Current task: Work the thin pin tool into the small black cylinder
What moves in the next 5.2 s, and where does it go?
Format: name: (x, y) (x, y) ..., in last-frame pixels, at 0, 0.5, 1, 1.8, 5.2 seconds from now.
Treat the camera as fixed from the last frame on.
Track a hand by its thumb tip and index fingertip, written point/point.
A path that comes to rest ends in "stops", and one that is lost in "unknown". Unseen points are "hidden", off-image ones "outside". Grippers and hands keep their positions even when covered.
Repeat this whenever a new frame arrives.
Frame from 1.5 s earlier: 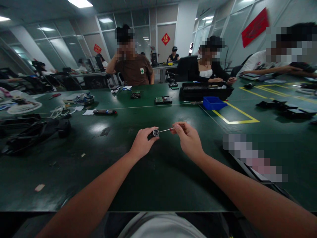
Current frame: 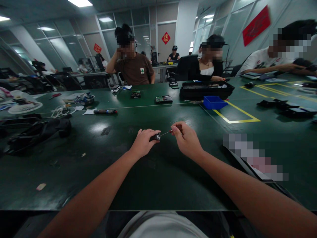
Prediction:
small black cylinder with silver rim: (156, 137) (155, 134) (149, 131) (152, 135) hidden
left hand: (158, 140)/(161, 132) (157, 138)/(158, 131) (155, 132)/(153, 128) (157, 137)/(154, 137) unknown

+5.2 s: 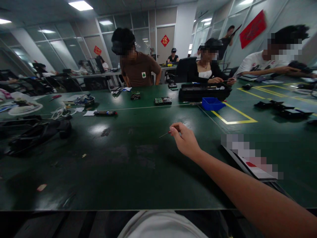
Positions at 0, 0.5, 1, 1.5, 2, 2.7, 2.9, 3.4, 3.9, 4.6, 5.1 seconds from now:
small black cylinder with silver rim: hidden hidden hidden (125, 130) (154, 134) stops
right hand: (171, 128)/(169, 129) (171, 128)/(169, 129) (171, 128)/(169, 130) (171, 128)/(169, 130) (169, 130)/(168, 133) (172, 128)/(170, 128) (172, 128)/(170, 129) (172, 131)/(170, 131) (171, 130)/(168, 132) (177, 122)/(175, 127) (173, 125)/(171, 128)

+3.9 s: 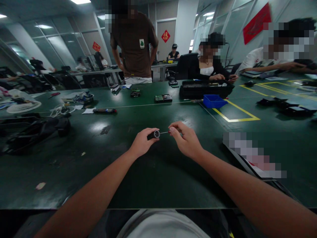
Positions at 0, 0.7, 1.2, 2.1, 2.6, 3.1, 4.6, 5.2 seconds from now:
right hand: (172, 128)/(169, 130) (178, 119)/(175, 125) (173, 123)/(171, 126) (171, 128)/(169, 130) (172, 127)/(169, 131) (175, 121)/(173, 125) (172, 128)/(168, 129) (178, 119)/(177, 124)

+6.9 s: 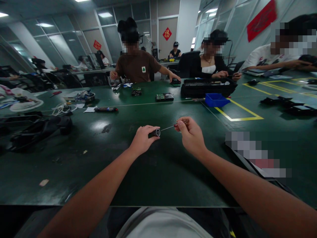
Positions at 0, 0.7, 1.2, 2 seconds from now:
small black cylinder with silver rim: (156, 133) (155, 133) (148, 124) hidden
left hand: (158, 137)/(160, 128) (158, 137)/(159, 128) (152, 125)/(151, 120) (164, 133)/(162, 131)

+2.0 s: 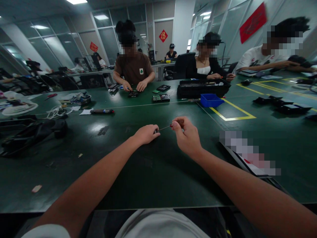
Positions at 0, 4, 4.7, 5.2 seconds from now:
thin pin tool with red handle: (169, 126) (166, 130) (166, 135) (166, 130)
right hand: (173, 122)/(172, 123) (169, 124)/(168, 126) (167, 127)/(168, 131) (170, 125)/(169, 126)

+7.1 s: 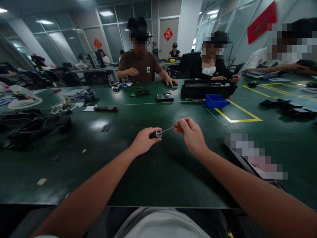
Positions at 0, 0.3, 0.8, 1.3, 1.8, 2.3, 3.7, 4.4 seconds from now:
right hand: (180, 119)/(178, 123) (177, 122)/(175, 125) (174, 129)/(171, 129) (174, 127)/(171, 128) (179, 119)/(175, 125) (179, 120)/(176, 124) (173, 125)/(171, 127) (175, 124)/(171, 126)

